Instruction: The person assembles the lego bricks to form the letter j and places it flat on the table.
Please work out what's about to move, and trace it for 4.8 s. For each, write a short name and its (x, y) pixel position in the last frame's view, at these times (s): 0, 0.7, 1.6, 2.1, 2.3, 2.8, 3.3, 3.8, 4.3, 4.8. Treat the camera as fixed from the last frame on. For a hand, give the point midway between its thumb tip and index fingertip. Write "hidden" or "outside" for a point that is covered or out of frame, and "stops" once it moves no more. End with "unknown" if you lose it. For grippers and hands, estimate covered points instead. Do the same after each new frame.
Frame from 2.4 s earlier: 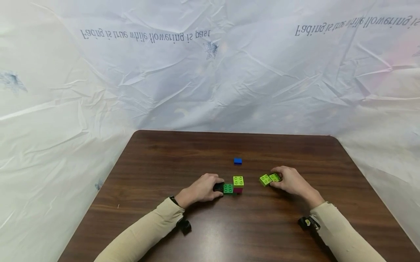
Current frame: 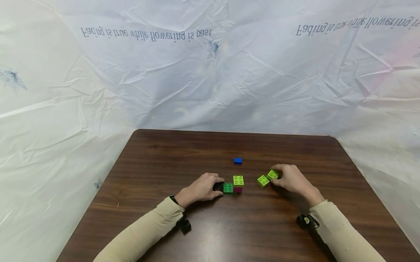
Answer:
lime green square brick: (273, 175) (268, 171) (259, 168) (255, 166) (253, 165) (249, 166) (246, 168) (241, 172) (240, 176) (239, 178)
right hand: (274, 176) (269, 172) (259, 169) (254, 167) (252, 166) (248, 167) (245, 169) (240, 174) (238, 178) (238, 180)

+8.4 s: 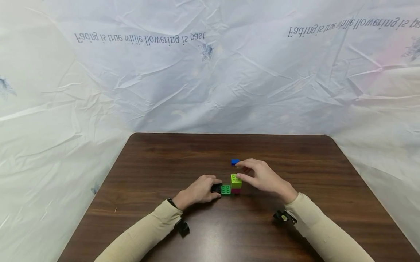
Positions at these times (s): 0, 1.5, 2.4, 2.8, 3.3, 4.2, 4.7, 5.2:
right hand: (238, 173) (257, 172) (258, 178) stops

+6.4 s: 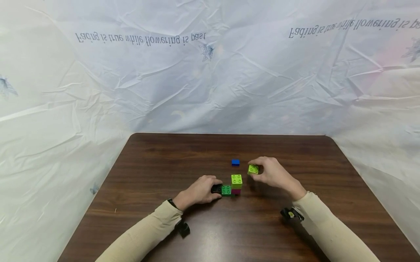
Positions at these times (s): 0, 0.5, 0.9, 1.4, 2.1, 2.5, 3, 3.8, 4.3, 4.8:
lime green square brick: (253, 170) (250, 167) (247, 166) (243, 167) (237, 170) (236, 173) (237, 175) stops
right hand: (251, 171) (248, 168) (244, 167) (239, 168) (235, 172) (233, 174) (235, 177) stops

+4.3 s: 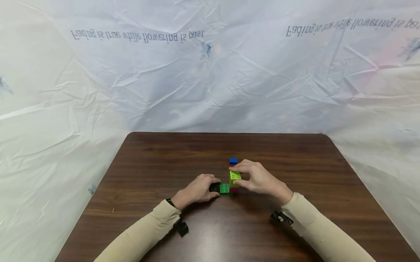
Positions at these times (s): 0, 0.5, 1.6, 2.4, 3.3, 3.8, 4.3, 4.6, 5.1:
lime green square brick: (234, 183) (234, 183) (232, 167) (231, 167) (232, 175) (232, 178) stops
lime green square brick: (235, 175) (235, 174) (233, 160) (232, 161) (231, 169) (231, 172) (231, 173) stops
black, green, magenta and lime brick assembly: (228, 188) (228, 188) (229, 184) (227, 185) (228, 195) (229, 197) stops
left hand: (222, 190) (222, 190) (221, 180) (218, 184) (219, 195) (218, 199) (218, 200) stops
right hand: (233, 177) (232, 176) (231, 162) (232, 164) (231, 172) (231, 174) (231, 176) stops

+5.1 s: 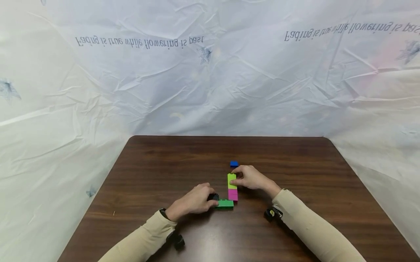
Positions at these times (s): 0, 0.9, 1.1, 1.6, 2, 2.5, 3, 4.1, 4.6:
right hand: (231, 180) (231, 180) (231, 179) (233, 171) (233, 166) (234, 162) (234, 163) (234, 166) (234, 168)

